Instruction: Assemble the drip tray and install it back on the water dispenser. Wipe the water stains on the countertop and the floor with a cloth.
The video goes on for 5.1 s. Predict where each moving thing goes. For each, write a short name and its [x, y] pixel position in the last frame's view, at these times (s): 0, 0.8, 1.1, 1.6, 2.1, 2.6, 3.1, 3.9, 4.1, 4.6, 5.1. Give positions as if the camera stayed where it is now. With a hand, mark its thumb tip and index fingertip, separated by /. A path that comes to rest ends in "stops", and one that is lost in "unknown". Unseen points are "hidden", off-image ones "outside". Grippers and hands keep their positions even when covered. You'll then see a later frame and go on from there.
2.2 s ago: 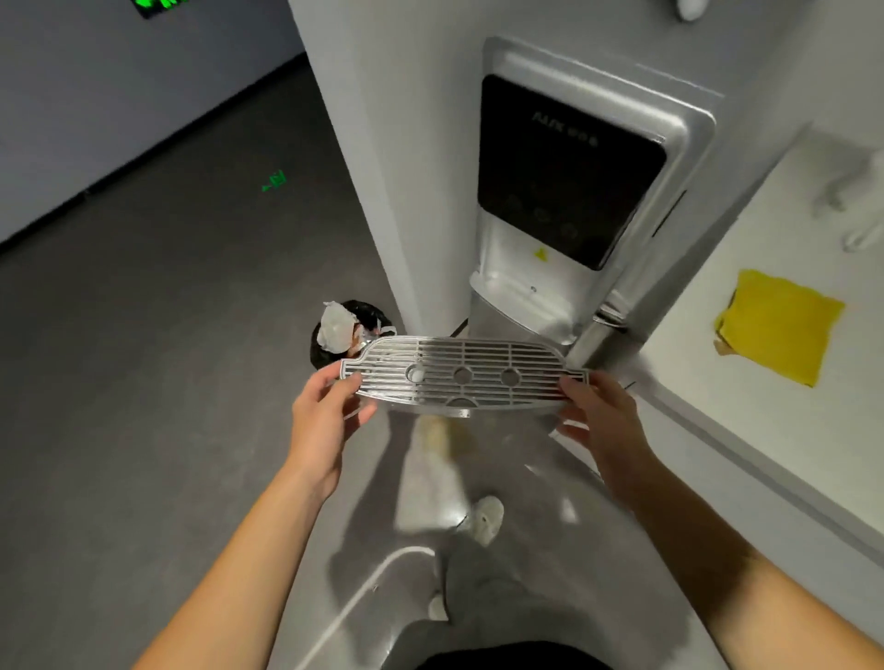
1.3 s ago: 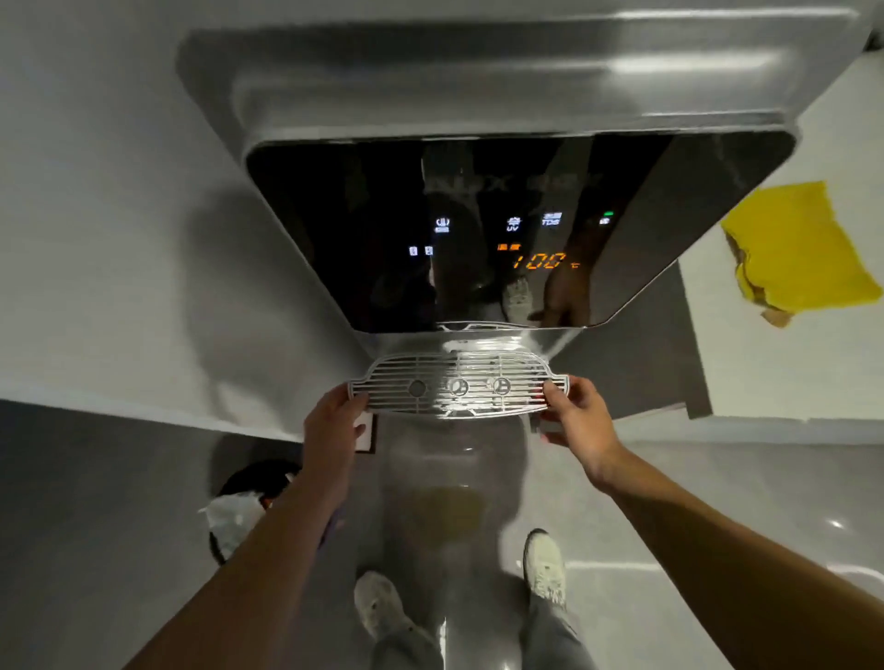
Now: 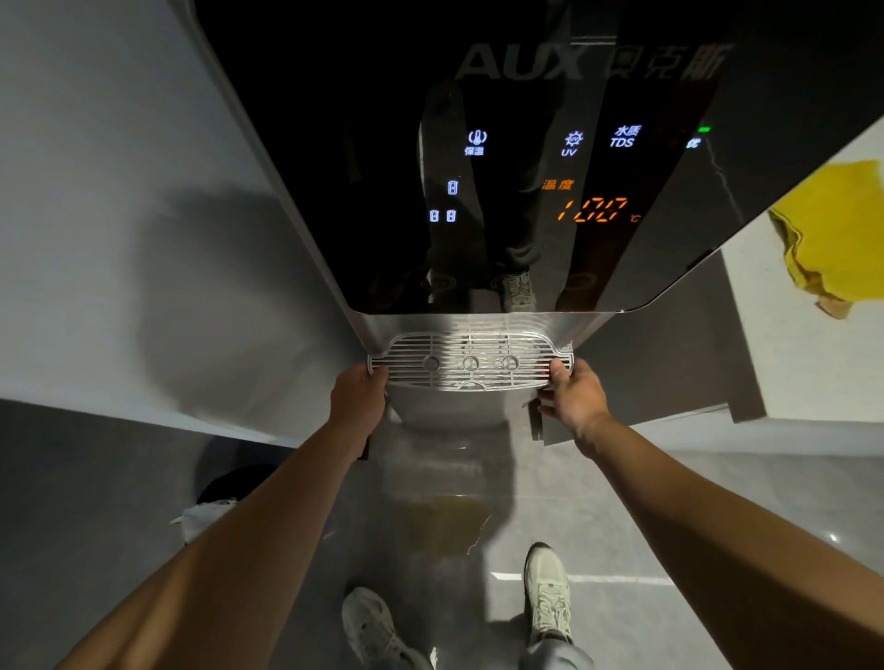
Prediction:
yellow cleaning cloth: [834, 235] [836, 224] [815, 244] outside outside outside outside outside outside outside outside
left hand: [381, 369]/[389, 383] [795, 385]/[788, 339] [846, 328]/[819, 289] outside outside outside outside outside outside outside outside
right hand: [556, 362]/[549, 365] [852, 292]/[854, 253] outside outside outside outside outside outside outside outside outside

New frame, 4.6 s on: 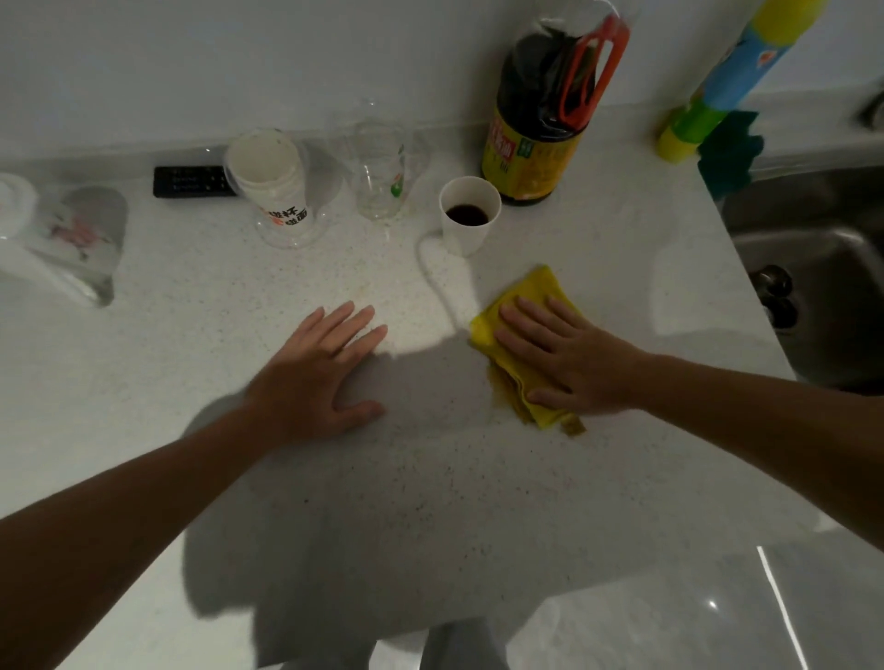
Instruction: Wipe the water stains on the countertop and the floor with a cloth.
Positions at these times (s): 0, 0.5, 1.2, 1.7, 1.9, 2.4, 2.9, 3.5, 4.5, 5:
yellow cleaning cloth: [532, 345] [511, 496] [374, 286] [414, 454] [499, 482] [538, 319] [326, 468] outside outside outside
left hand: [383, 404]/[378, 323] [367, 411]/[353, 341] [267, 412]/[245, 336] [267, 416]/[251, 342] [295, 442]/[288, 364] [303, 438]/[287, 359] [186, 464]/[187, 416] outside outside outside
right hand: [523, 392]/[501, 326] [460, 528]/[494, 450] [343, 322]/[360, 262] [384, 498]/[392, 420] [451, 506]/[495, 432] [494, 338]/[520, 281] [291, 515]/[303, 453] outside outside outside

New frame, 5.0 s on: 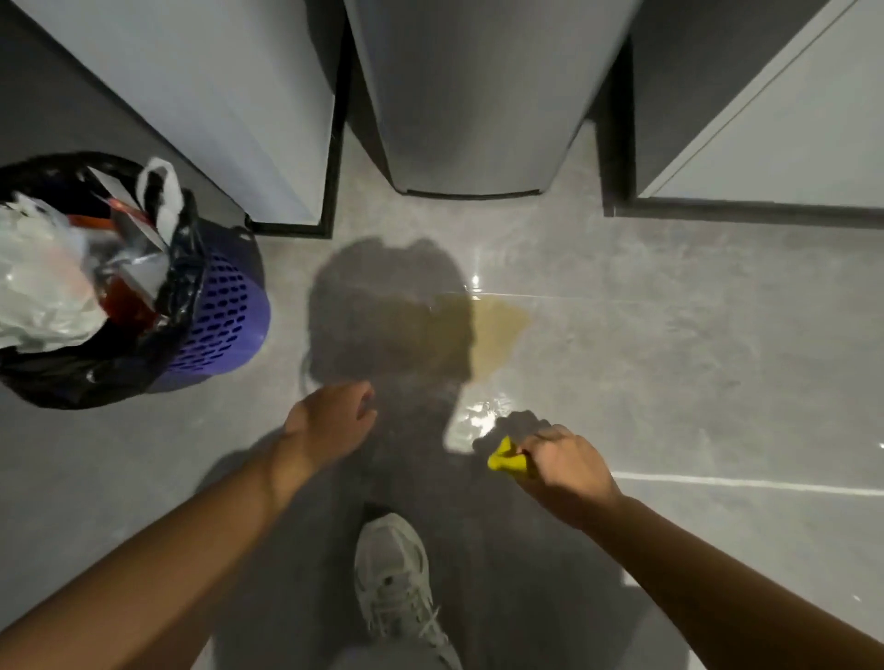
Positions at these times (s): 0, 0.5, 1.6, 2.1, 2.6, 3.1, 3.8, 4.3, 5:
yellow cleaning cloth: [507, 457] [544, 387] [506, 381] [469, 339] [439, 329] [476, 410] [386, 293] [471, 402] [421, 335]
left hand: [375, 409]/[369, 398] [372, 403]/[353, 374] [355, 424]/[337, 359] [355, 424]/[337, 359] [346, 432]/[333, 364] [349, 430]/[323, 359] [347, 434]/[324, 359] [348, 448]/[328, 368] [348, 452]/[318, 369]
right hand: [510, 470]/[518, 454] [543, 393]/[549, 370] [502, 410]/[504, 351] [437, 356]/[485, 314] [467, 358]/[414, 310] [439, 447]/[486, 422] [414, 320]/[356, 274] [510, 434]/[450, 376] [379, 348]/[440, 318]

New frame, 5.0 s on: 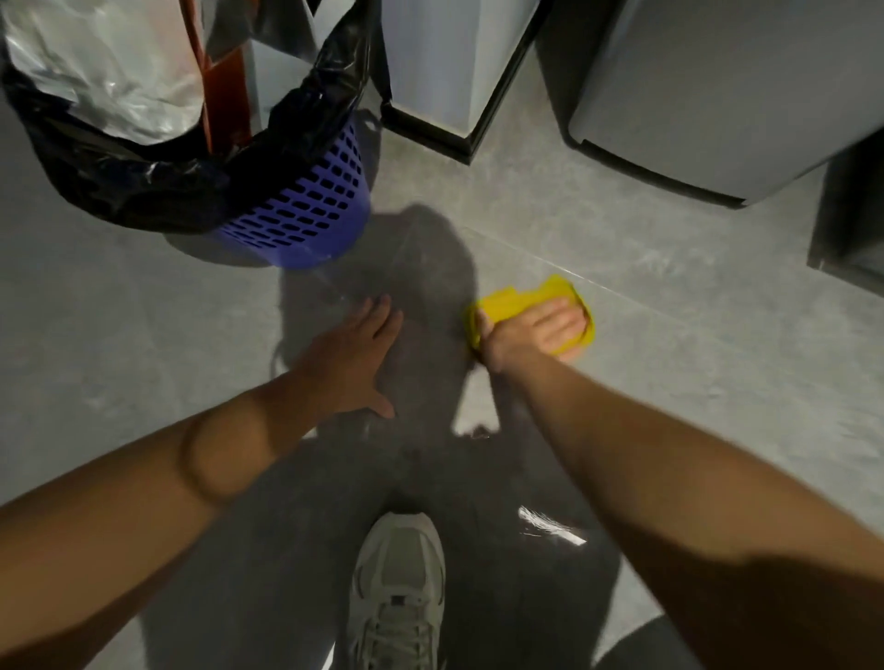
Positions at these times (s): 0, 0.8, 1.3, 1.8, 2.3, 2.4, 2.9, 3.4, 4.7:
yellow cleaning cloth: [530, 316] [585, 463] [689, 408] [491, 313] [646, 510] [647, 533] [524, 370] [786, 504] hidden
left hand: [398, 420]/[399, 305] [381, 429]/[393, 321] [413, 435]/[417, 331] [380, 406]/[379, 334] [431, 461]/[464, 370] [432, 464]/[466, 371] [432, 430]/[437, 354] [470, 463]/[439, 435] unknown
right hand: [475, 312]/[560, 305] [573, 523]/[583, 420] [639, 400]/[731, 401] [509, 366]/[461, 278] [614, 562]/[648, 466] [598, 576]/[660, 520] [489, 379]/[536, 348] [783, 503]/[786, 503] unknown

